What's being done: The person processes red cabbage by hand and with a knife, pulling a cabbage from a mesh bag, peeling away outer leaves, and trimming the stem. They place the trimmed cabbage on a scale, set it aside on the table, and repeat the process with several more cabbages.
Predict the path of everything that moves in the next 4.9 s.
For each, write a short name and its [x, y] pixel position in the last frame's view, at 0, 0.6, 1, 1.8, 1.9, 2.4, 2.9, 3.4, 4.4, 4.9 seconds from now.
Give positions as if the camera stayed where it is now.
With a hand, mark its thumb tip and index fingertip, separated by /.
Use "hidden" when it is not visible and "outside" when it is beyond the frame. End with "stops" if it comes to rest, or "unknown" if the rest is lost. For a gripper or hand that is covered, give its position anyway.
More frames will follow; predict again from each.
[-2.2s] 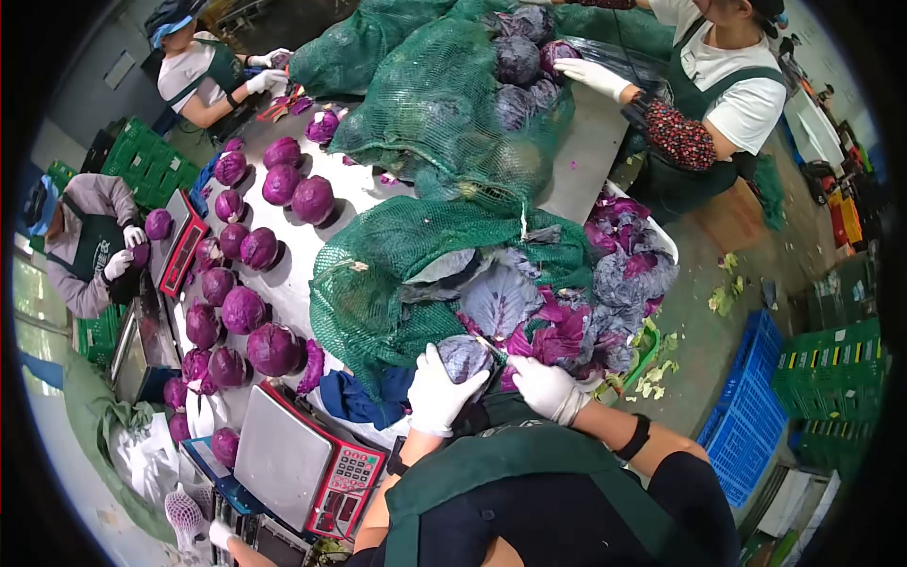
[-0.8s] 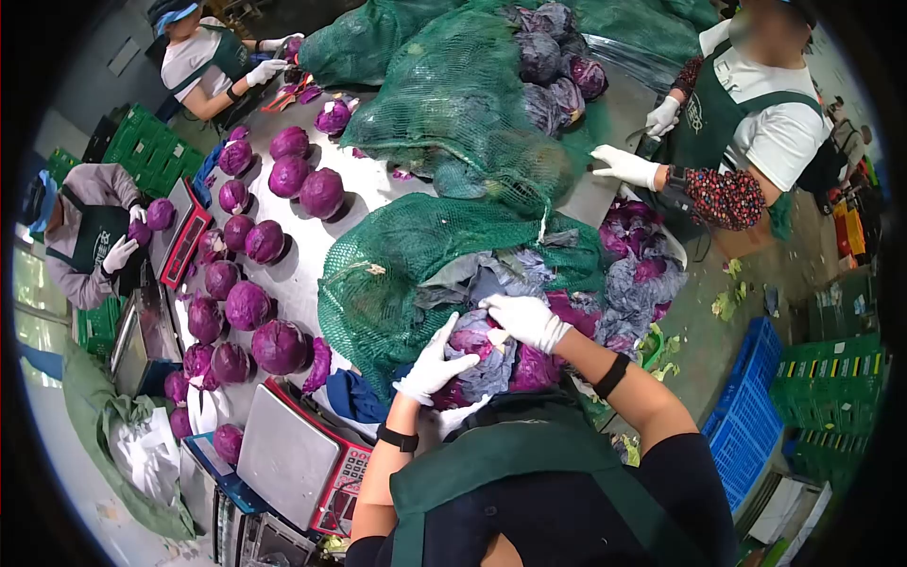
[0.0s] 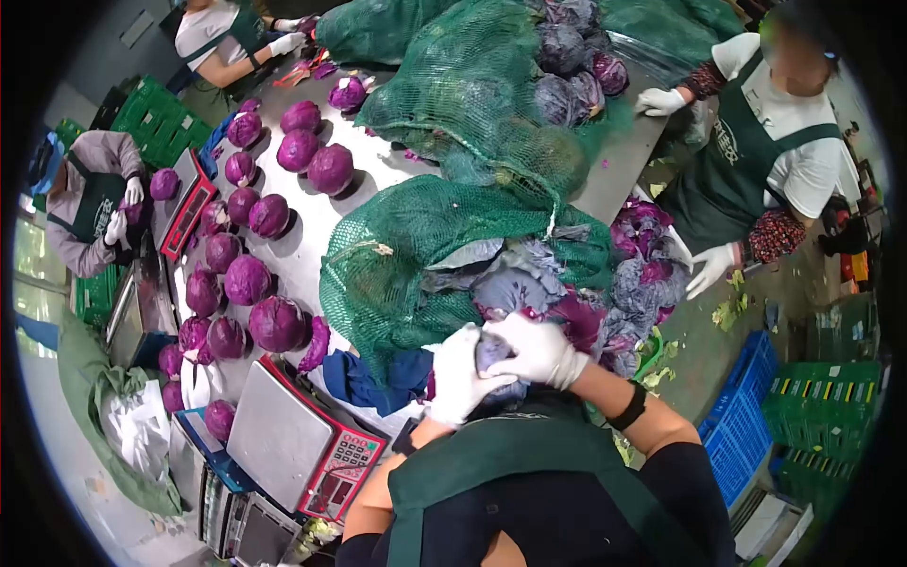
red cabbage: [493, 357] [474, 357] [470, 360] [415, 346] [424, 356] [427, 354] [439, 364] [450, 373] [401, 344] [242, 331]
curved knife with wooden handle: [497, 302] [485, 327] [477, 326] [438, 306] [449, 326] [422, 342] hidden hidden [536, 260] [599, 275]
left hand: [505, 376]/[469, 332] [492, 390]/[474, 338] [488, 386]/[462, 335] [362, 360]/[399, 336] [406, 401]/[378, 336] [422, 363]/[389, 330] [411, 398]/[415, 329] [450, 417]/[440, 336] [430, 354]/[426, 310] [253, 331]/[239, 329]
right hand: [500, 350]/[502, 319] [488, 368]/[493, 317] [479, 367]/[486, 329] [434, 332]/[419, 310] [449, 325]/[442, 345] [462, 352]/[438, 329] [504, 291]/[497, 284] [459, 371]/[458, 362] [526, 298]/[533, 301] [479, 367]/[470, 349]

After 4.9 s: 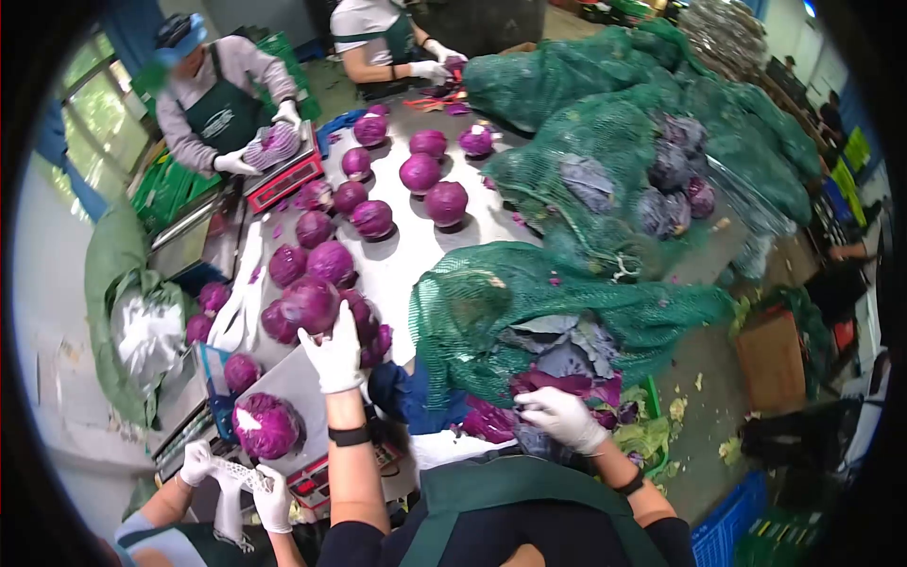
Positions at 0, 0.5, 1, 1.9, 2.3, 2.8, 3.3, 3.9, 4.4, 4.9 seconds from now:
red cabbage: [309, 306] [277, 302] stops
red cabbage: hidden hidden [530, 324] [549, 373] [543, 376] [519, 399] [543, 382] [513, 393] [531, 402] [530, 401]
curved knife with wooden handle: [649, 369] [679, 391] [702, 407] [607, 366] [595, 372] [578, 413] [573, 358] [568, 381] [564, 397] [559, 402]
green mesh bag: [527, 302] [569, 305] [569, 317] [570, 317] [587, 315] stops
left hand: [336, 310]/[319, 303] [505, 323]/[480, 294] [403, 311]/[420, 306] [513, 386]/[514, 368] [524, 385]/[520, 375] [512, 404]/[516, 375] [547, 393]/[537, 369] [519, 408]/[516, 368] [555, 426]/[528, 381] [545, 429]/[536, 372]
right hand: [528, 417]/[526, 399] [588, 431]/[585, 414] [683, 421]/[684, 420] [589, 377]/[590, 367] [575, 398]/[587, 391] [562, 409]/[566, 394] [547, 408]/[579, 367] [618, 381]/[630, 363] [569, 419]/[572, 416] [557, 416]/[565, 404]

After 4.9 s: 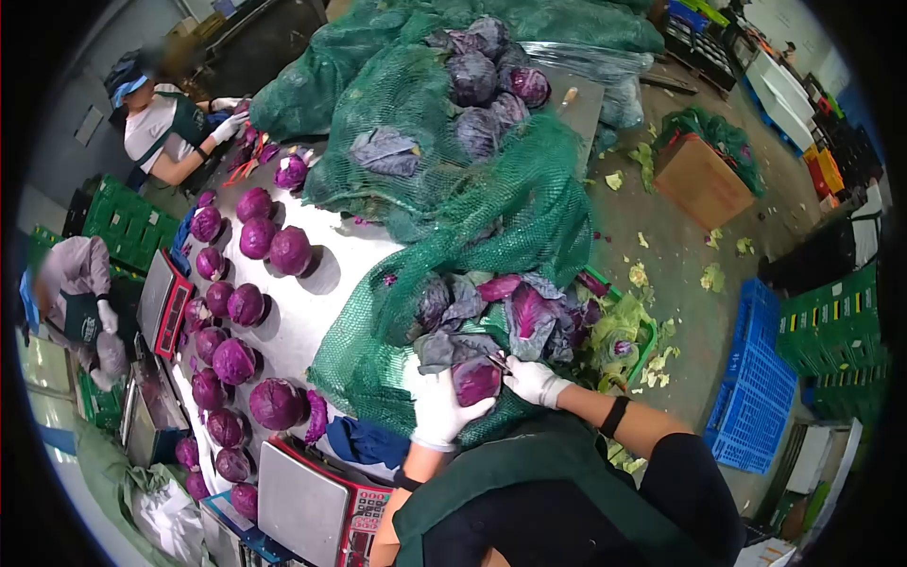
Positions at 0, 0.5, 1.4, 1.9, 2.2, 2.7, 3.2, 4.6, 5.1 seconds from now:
red cabbage: [472, 377] [444, 389] [473, 377] [468, 371] [453, 387] [437, 389] [453, 373] [469, 373] [478, 382]
curved knife with wooden handle: [497, 363] [463, 364] [532, 288] [484, 344] [504, 347] [573, 274] [463, 361] hidden hidden
left hand: [490, 404]/[446, 359] [451, 417]/[437, 388] [480, 401]/[452, 361] [468, 379]/[432, 357] [442, 408]/[418, 368] [383, 397]/[429, 383] [462, 388]/[415, 360] [480, 397]/[433, 360] [474, 423]/[440, 362]
right hand: [503, 377]/[505, 360] [487, 390]/[475, 352] [528, 310]/[528, 315] [486, 356]/[485, 341] [493, 347]/[494, 350] [567, 299]/[574, 280] [477, 369]/[469, 354] [479, 392]/[488, 366] [512, 338]/[520, 333]

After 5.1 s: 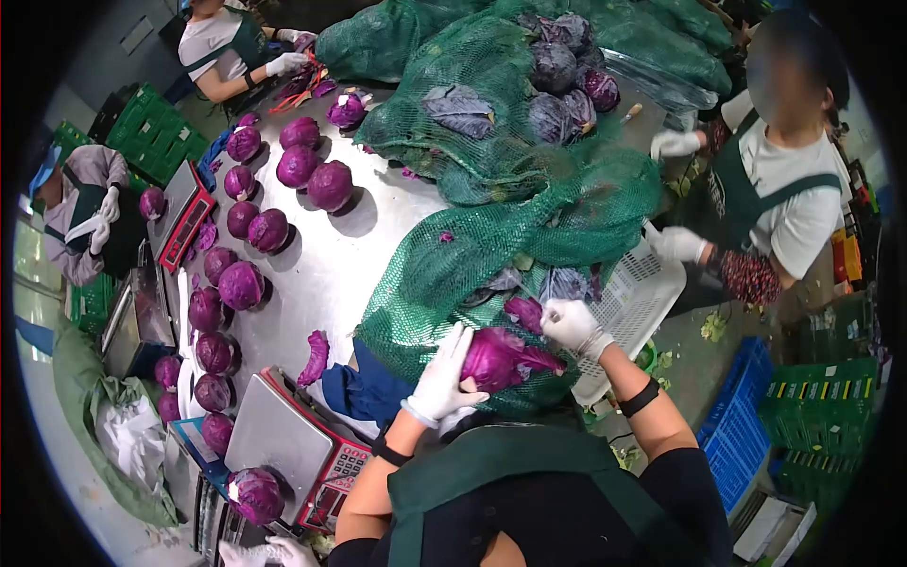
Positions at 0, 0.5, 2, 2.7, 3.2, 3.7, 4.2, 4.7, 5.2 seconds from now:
red cabbage: [490, 360] [459, 381] [434, 346] [429, 359] [438, 370] [430, 366] [432, 369] [411, 374] [404, 390]
curved knife with wooden handle: hidden [510, 293] [477, 308] [469, 334] [479, 351] [480, 326] [482, 321] [485, 316] [456, 357]
left hand: [484, 399]/[466, 329] [460, 417]/[441, 357] [394, 357]/[438, 345] [422, 369]/[393, 339] [387, 365]/[432, 342] [381, 369]/[423, 340] [390, 373]/[438, 349] [411, 379]/[421, 347] [381, 371]/[399, 355]
right hand: [540, 322]/[548, 319] [525, 321]/[529, 304] [480, 345]/[478, 316] [487, 345]/[484, 332] [476, 393]/[472, 327] [498, 339]/[487, 320] [494, 306]/[495, 285] [479, 347]/[478, 333] [456, 397]/[437, 343]

